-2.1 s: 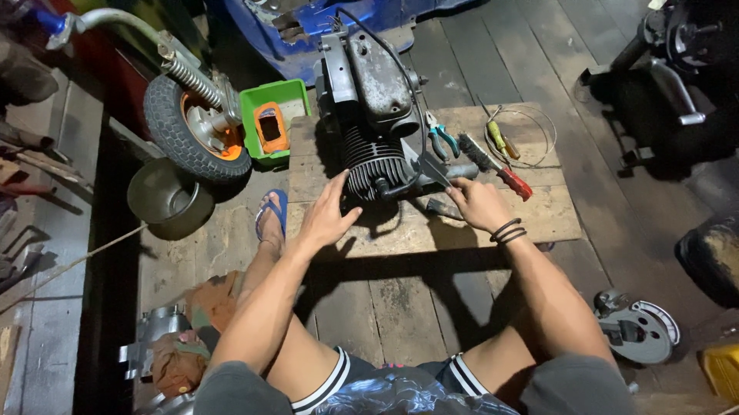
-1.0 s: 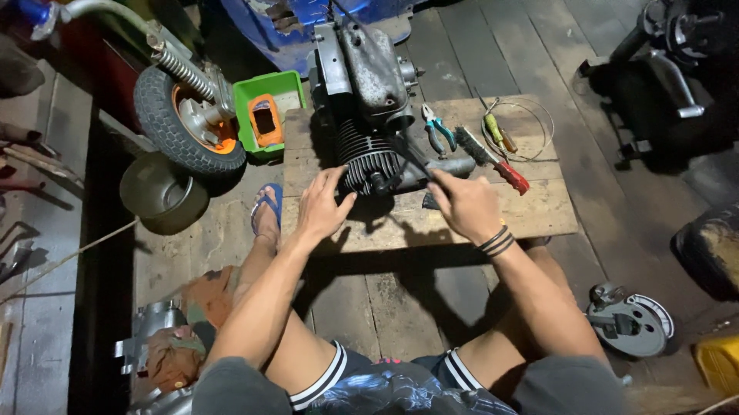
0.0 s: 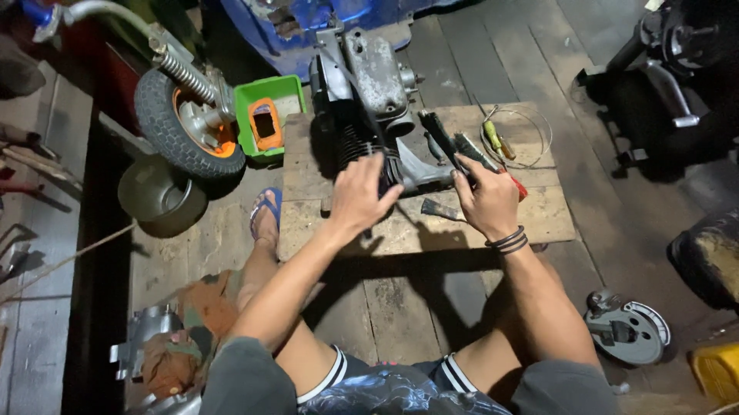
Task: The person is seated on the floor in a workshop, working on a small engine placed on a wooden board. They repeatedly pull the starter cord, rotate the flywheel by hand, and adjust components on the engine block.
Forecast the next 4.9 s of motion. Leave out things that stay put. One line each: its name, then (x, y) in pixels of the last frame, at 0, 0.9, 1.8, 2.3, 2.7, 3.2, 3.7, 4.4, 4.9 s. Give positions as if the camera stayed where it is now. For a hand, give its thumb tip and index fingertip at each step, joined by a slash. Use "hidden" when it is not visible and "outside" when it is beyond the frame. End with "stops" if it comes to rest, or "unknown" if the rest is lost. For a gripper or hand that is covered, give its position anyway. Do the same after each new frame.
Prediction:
black long-handled brush: (447, 146) (433, 171) (425, 164) (428, 168) (429, 162) (435, 144) (425, 151) (434, 144) (418, 158)
black spark plug cable: (364, 101) (414, 102) stops
left hand: (402, 190)/(384, 154) (398, 196)/(394, 170) (363, 191)/(352, 162) (363, 194)/(351, 164) (364, 195)/(353, 166) (360, 193)/(349, 161) (359, 197)/(350, 165) (360, 199)/(351, 169) (365, 193)/(355, 163)
right hand: (457, 175)/(456, 158) (442, 181)/(442, 181) (432, 175)/(430, 186) (433, 184)/(441, 191) (437, 169)/(433, 178) (441, 154)/(436, 162) (429, 153)/(430, 169) (433, 146)/(428, 152) (412, 152)/(418, 156)

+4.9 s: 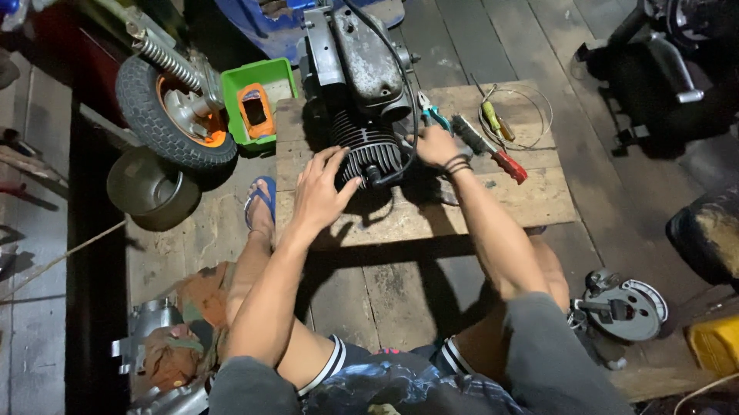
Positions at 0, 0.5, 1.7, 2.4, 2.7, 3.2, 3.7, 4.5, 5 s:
black long-handled brush: (413, 143) (421, 135) (410, 141) (439, 120) (430, 118) (447, 120) (459, 142) (432, 166) (434, 166)
left hand: (359, 182)/(347, 151) (357, 181)/(346, 149) (339, 181)/(329, 153) (353, 177)/(343, 150) (367, 173)/(358, 148) (394, 155)/(394, 144) (379, 145)/(378, 133) (311, 166)/(304, 151) (310, 171)/(303, 156)
right hand: (407, 137)/(413, 141) (422, 138)/(428, 143) (403, 131)/(412, 136) (448, 121)/(440, 118) (434, 115)/(423, 113) (456, 120)/(434, 111) (489, 136)/(490, 139) (446, 168)/(444, 167) (455, 175)/(448, 170)

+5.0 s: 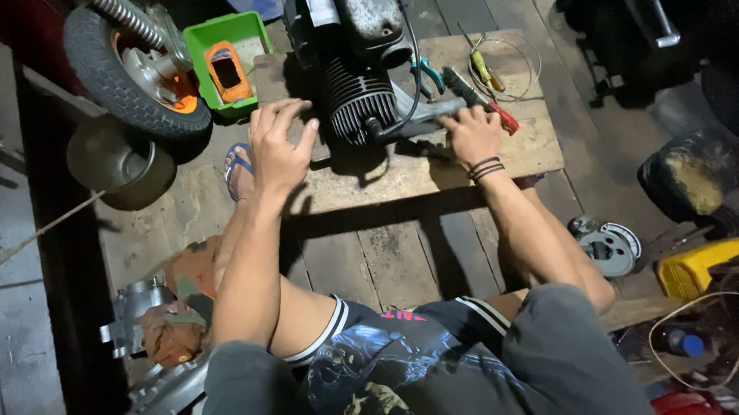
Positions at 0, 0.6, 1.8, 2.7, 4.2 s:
black long-handled brush: (432, 119) (390, 170) (316, 122) (308, 121) (306, 134)
left hand: (315, 121)/(308, 104) (363, 176)/(364, 150) (334, 66)/(322, 62) (325, 76)/(318, 88) (323, 96)/(316, 103)
right hand: (453, 127)/(445, 122) (394, 197)/(390, 188) (371, 244)/(370, 239) (375, 246)/(374, 238) (373, 251)/(374, 248)

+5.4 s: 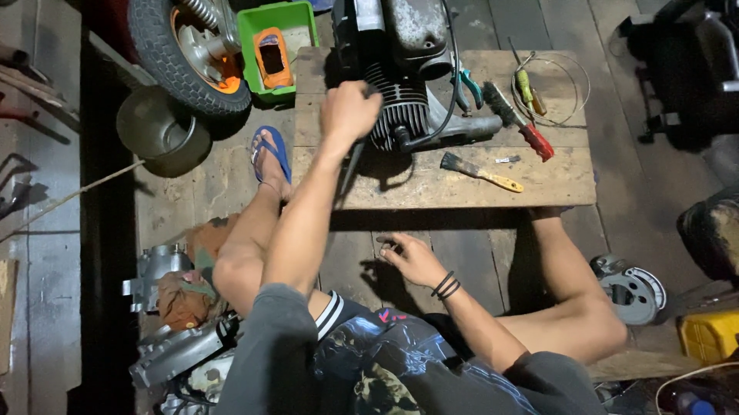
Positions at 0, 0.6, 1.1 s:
black long-handled brush: (356, 150) (327, 168) (372, 170)
black spark plug cable: (456, 55) (456, 55) (457, 71)
left hand: (386, 105)/(379, 106) (338, 122)/(335, 131) (394, 107)/(387, 108)
right hand: (382, 251)/(384, 240) (390, 125)/(387, 111) (448, 90)/(452, 79)

